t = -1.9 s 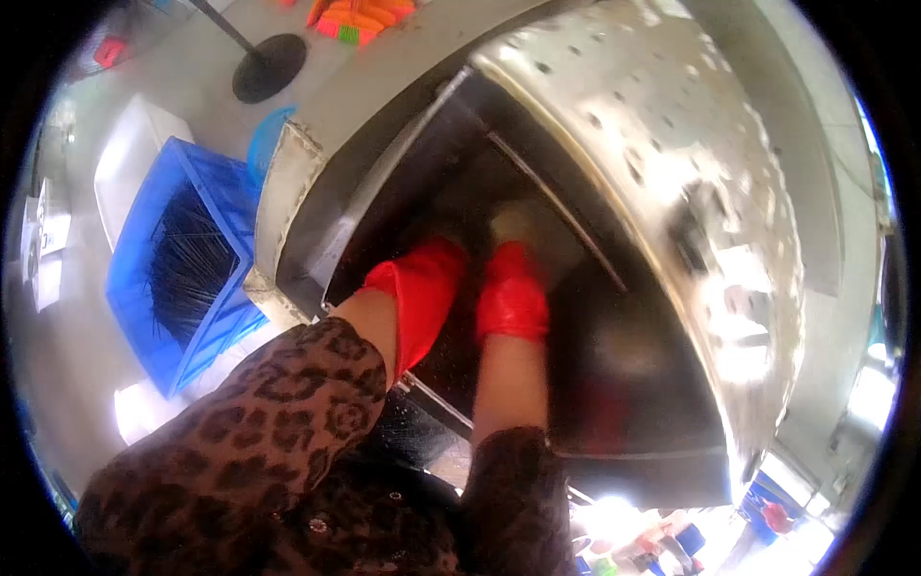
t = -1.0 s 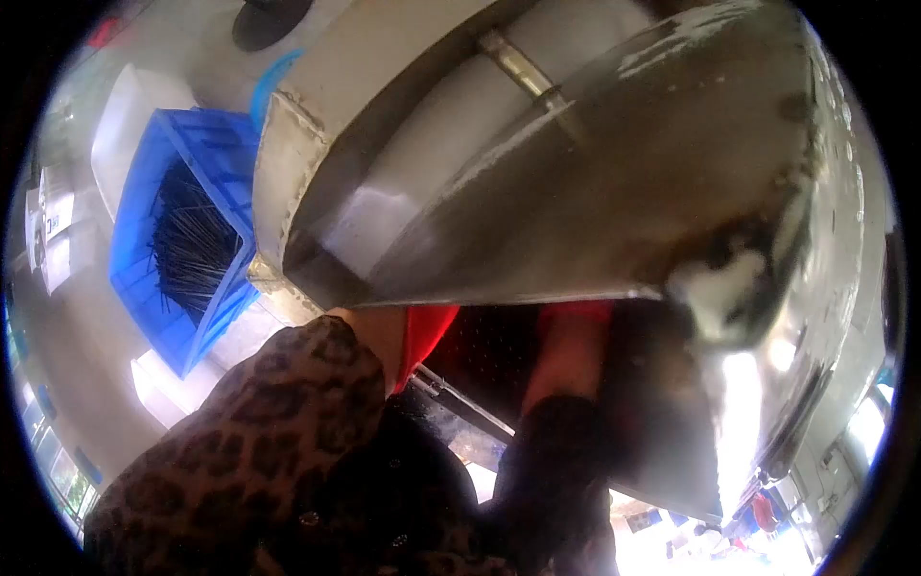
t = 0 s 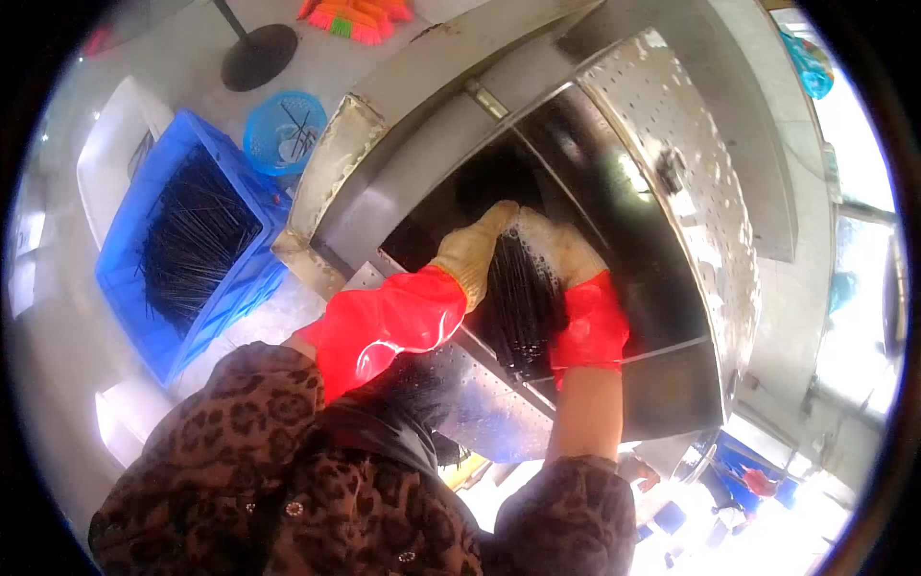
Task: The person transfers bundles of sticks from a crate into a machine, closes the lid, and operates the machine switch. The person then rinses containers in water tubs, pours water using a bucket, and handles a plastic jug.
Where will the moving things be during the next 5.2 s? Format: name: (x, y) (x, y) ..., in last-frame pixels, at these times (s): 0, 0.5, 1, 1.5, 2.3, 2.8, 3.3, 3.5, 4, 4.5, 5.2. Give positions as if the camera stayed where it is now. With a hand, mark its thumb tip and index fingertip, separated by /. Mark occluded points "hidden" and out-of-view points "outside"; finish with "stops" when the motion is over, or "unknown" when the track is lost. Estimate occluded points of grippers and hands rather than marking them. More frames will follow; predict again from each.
bundle of black sticks: hidden (545, 306) (513, 504) (415, 424) (430, 396) stops

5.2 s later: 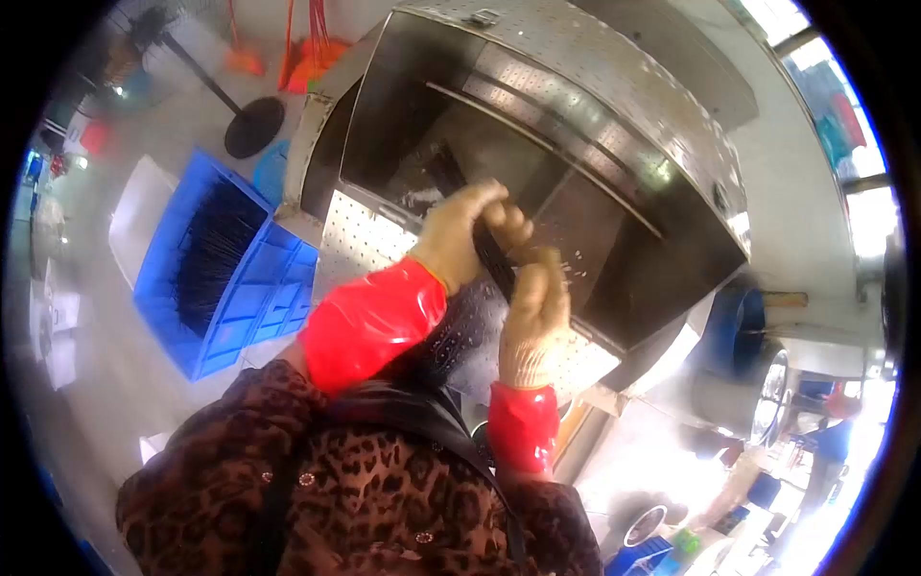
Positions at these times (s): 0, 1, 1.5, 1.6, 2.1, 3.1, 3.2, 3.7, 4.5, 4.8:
bundle of black sticks: hidden hidden hidden hidden (187, 275) (162, 290) (160, 283) (172, 279) (143, 272) (151, 217)
left hand: (493, 196)/(499, 209) (275, 364)/(281, 366) (135, 326)/(146, 324) (165, 324)/(177, 324) (180, 294)/(188, 321) (154, 289)/(165, 302) (151, 280)/(164, 291) (170, 281)/(184, 287) (139, 283)/(149, 281) (135, 246)/(150, 224)
right hand: (536, 295)/(559, 272) (479, 434)/(483, 430) (196, 316)/(207, 307) (198, 299)/(209, 285) (181, 254)/(201, 231) (161, 292)/(172, 291) (157, 283)/(167, 281) (169, 280)/(178, 276) (143, 283)/(157, 269) (149, 254)/(175, 227)

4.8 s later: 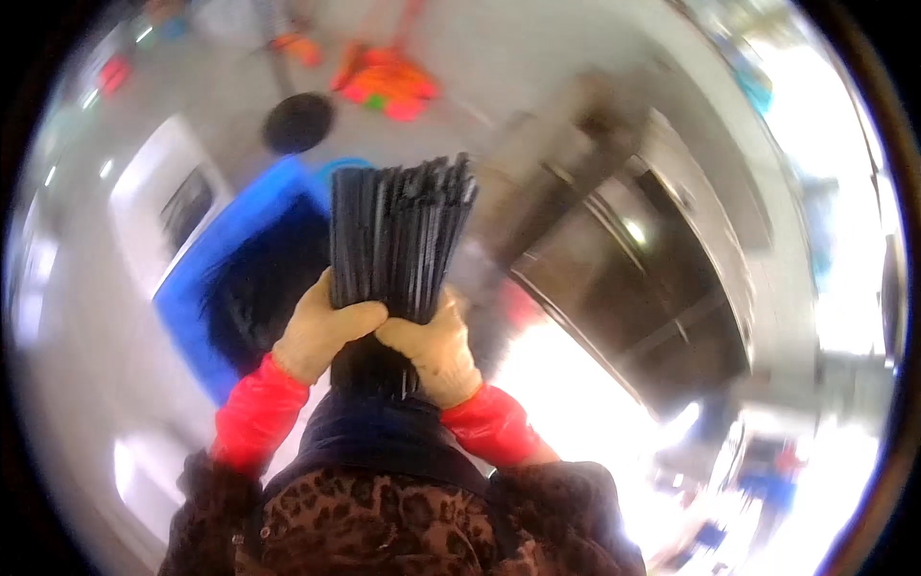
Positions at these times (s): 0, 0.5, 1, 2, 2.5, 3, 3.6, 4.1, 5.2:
bundle of black sticks: (391, 274) (650, 314) (643, 365) hidden hidden hidden hidden hidden hidden
bundle of black sticks: hidden hidden hidden (232, 335) (217, 341) (208, 324) (207, 304) (209, 301) (253, 249)
left hand: (384, 319)/(379, 279) (655, 322)/(644, 314) (659, 384)/(661, 371) (215, 357)/(191, 375) (198, 342)/(207, 343) (200, 322)/(207, 321) (200, 304)/(208, 300) (203, 305)/(210, 304) (249, 252)/(256, 223)
right hand: (388, 329)/(406, 293) (640, 337)/(634, 327) (640, 355)/(642, 347) (261, 300)/(279, 298) (221, 335)/(236, 327) (209, 322)/(215, 315) (211, 305)/(215, 300) (211, 304)/(213, 298) (273, 269)/(281, 243)

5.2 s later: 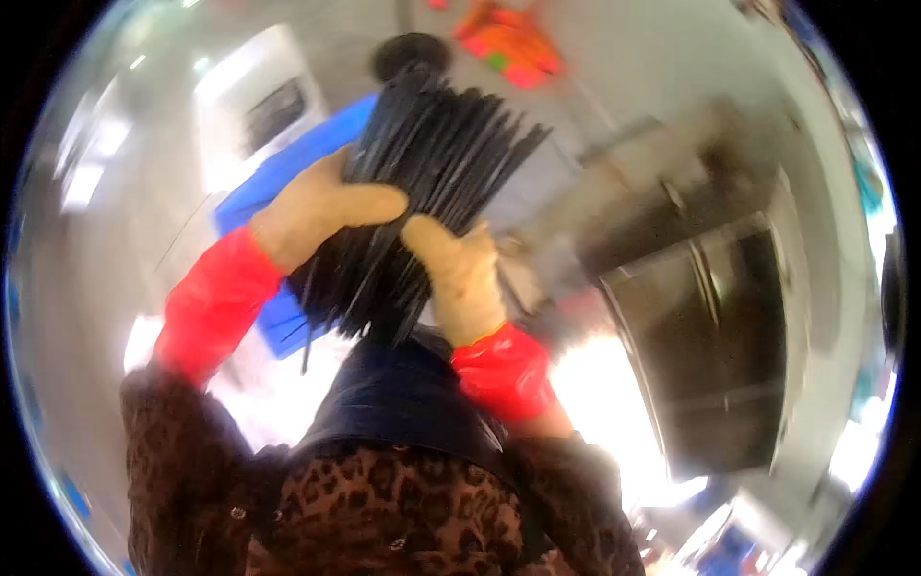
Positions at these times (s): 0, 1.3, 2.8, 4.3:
left hand: (404, 211)/(417, 170) (289, 264)/(295, 266) (321, 234)/(326, 235) (333, 235)/(341, 235)
right hand: (422, 237)/(437, 205) (545, 294)/(538, 285) (332, 228)/(341, 229) (345, 235)/(360, 233)

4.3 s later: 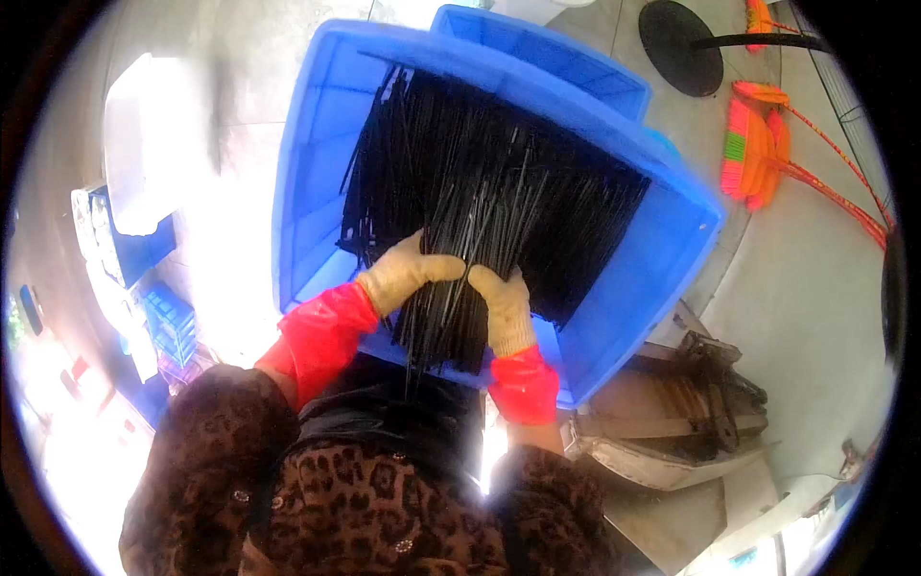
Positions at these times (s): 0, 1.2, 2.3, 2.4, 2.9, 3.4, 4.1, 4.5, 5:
bundle of black sticks: (468, 256) (508, 514) (543, 557) (548, 543) hidden hidden hidden hidden hidden
bundle of black sticks: hidden hidden hidden hidden hidden hidden (482, 180) (472, 198) (472, 203)
left hand: (463, 271)/(468, 242) (464, 574)/(498, 524) (532, 568)/(535, 557) (536, 554)/(536, 541) (487, 508)/(490, 502) (395, 211)/(356, 188) (465, 169)/(443, 150) (468, 198)/(471, 180) (467, 205)/(463, 181)
right hand: (475, 278)/(490, 255) (477, 519)/(510, 478) (541, 557)/(548, 553) (544, 547)/(550, 542) (515, 568)/(518, 560) (557, 359)/(580, 347) (507, 190)/(514, 183) (492, 209)/(492, 187) (473, 218)/(482, 194)

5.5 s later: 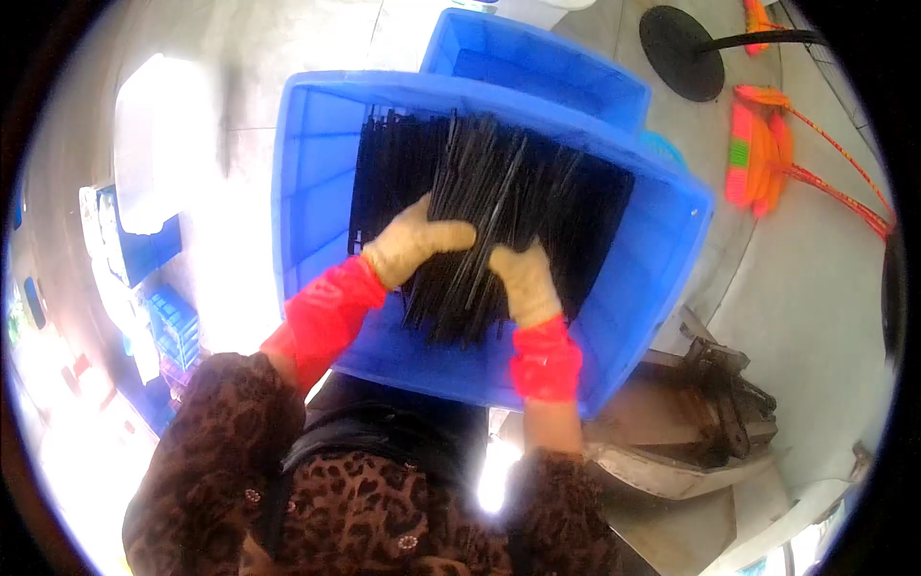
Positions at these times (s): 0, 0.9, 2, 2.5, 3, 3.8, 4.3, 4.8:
bundle of black sticks: (482, 230) (494, 473) (612, 565) outside hidden hidden hidden hidden
bundle of black sticks: hidden hidden hidden hidden hidden (484, 269) (443, 299) (480, 339)
left hand: (469, 243)/(475, 216) outside/(461, 501) (619, 575)/(610, 562) outside/(570, 573) (389, 354)/(369, 314) (474, 263)/(454, 247) (446, 330)/(453, 298) (476, 363)/(485, 337)
right hand: (479, 250)/(495, 218) (457, 500)/(511, 443) (616, 575)/(619, 564) outside (586, 523)/(597, 495) (491, 295)/(517, 291) (441, 339)/(465, 301) (470, 378)/(484, 338)

